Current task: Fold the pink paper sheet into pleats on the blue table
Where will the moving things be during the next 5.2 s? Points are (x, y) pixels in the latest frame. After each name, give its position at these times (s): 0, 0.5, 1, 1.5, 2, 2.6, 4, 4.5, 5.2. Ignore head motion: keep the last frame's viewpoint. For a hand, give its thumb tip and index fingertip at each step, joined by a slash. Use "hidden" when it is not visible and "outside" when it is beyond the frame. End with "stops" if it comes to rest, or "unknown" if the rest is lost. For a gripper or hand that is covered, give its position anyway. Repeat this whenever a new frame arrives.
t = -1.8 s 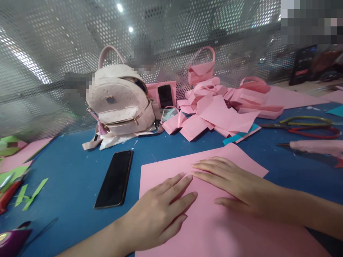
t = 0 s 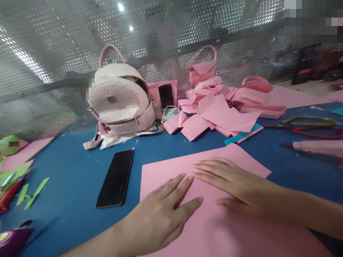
folded pink paper sheet: (204, 193) (203, 193) (203, 193) (211, 203) (240, 218) outside (191, 186) stops
left hand: (180, 215)/(202, 199) (179, 216)/(206, 203) (187, 224)/(216, 214) (197, 238)/(230, 233) (189, 240)/outside (189, 201)/(196, 208) (171, 162)/(181, 177) (171, 163)/(182, 179) (171, 163)/(181, 181)
right hand: (218, 205)/(196, 174) (217, 204)/(195, 175) (217, 202)/(195, 175) (203, 185)/(194, 180) (202, 209)/(198, 196) (221, 195)/(207, 170) (186, 172)/(181, 158) (186, 176)/(180, 157) (186, 170)/(178, 152)

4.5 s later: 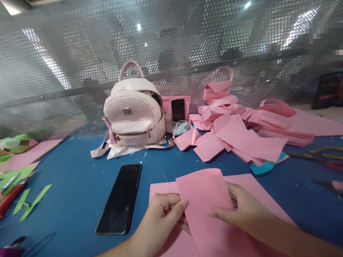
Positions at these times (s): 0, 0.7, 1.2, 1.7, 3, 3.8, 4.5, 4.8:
folded pink paper sheet: (217, 232) (217, 231) (216, 230) (215, 231) (217, 230) (213, 220) (216, 223) (224, 237)
left hand: (192, 197)/(204, 218) (192, 197)/(203, 220) (192, 197)/(202, 223) (190, 194)/(200, 218) (199, 202)/(204, 224) (194, 196)/(198, 214) (195, 197)/(185, 219) (198, 204)/(187, 226)
right hand: (207, 213)/(196, 184) (209, 207)/(195, 179) (208, 206)/(194, 179) (207, 209)/(193, 182) (207, 202)/(196, 179) (208, 209)/(194, 185) (212, 183)/(220, 191) (216, 183)/(230, 190)

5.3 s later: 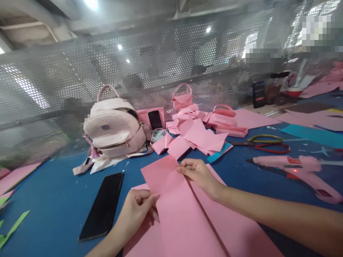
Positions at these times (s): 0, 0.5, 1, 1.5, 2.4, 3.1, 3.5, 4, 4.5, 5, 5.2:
folded pink paper sheet: (182, 214) (180, 217) (178, 217) (177, 216) (170, 197) (170, 197) (172, 194) (169, 195) (169, 194) (168, 190) (166, 188)
left hand: (164, 194)/(155, 211) (166, 199)/(152, 214) (165, 196)/(151, 212) (164, 197)/(151, 213) (151, 183)/(149, 204) (151, 184)/(150, 200) (158, 189)/(159, 207) (153, 185)/(151, 205) stops
right hand: (174, 168)/(181, 172) (177, 165)/(183, 169) (177, 164)/(183, 166) (177, 158)/(182, 165) (169, 171)/(180, 178) (169, 170)/(177, 178) (170, 169)/(178, 176) (171, 167)/(184, 177) (170, 173)/(186, 181) (172, 175)/(195, 189) (172, 176)/(198, 190)

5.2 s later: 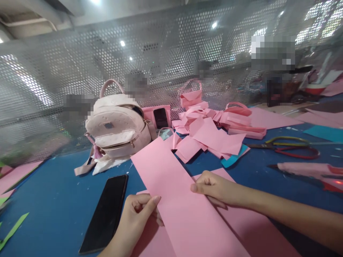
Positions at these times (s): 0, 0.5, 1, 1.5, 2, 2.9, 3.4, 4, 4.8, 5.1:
folded pink paper sheet: (181, 200) (181, 200) (179, 200) (178, 200) (174, 195) (169, 190) (167, 186) (183, 206) (187, 195) (174, 183)
left hand: (163, 193)/(162, 221) (159, 191)/(158, 218) (157, 190)/(157, 213) (155, 188)/(155, 212) (149, 185)/(150, 204) (145, 182)/(133, 198) (142, 180)/(130, 197) (161, 191)/(159, 213) (187, 227)/(184, 241) (175, 207)/(172, 229)
right hand: (188, 186)/(219, 203) (189, 187)/(220, 200) (189, 187)/(222, 204) (192, 189)/(222, 200) (193, 192)/(218, 195) (198, 188)/(220, 194) (204, 178)/(230, 192) (189, 192)/(201, 195) (193, 185)/(192, 189) (192, 185)/(212, 187)

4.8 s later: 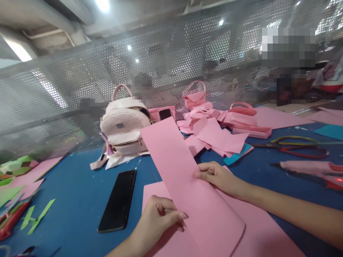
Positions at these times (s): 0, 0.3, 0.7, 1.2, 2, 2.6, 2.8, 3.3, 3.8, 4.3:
folded pink paper sheet: (189, 186) (178, 175) (175, 179) (173, 178) (198, 211) outside (220, 246) outside outside outside
left hand: (188, 211)/(186, 222) (178, 194)/(176, 213) (168, 186)/(167, 202) (165, 184)/(165, 197) (199, 238)/outside (188, 223)/(191, 205) (192, 210)/(189, 222) (185, 246)/outside (128, 255)/outside (199, 233)/(184, 254)
right hand: (194, 177)/(194, 181) (193, 177)/(212, 181) (192, 179)/(204, 194) (193, 184)/(213, 193) (198, 181)/(191, 180) (232, 218)/(228, 222) (216, 206)/(212, 211) (223, 216)/(229, 219) (236, 216)/(248, 219) (203, 220)/(202, 223)

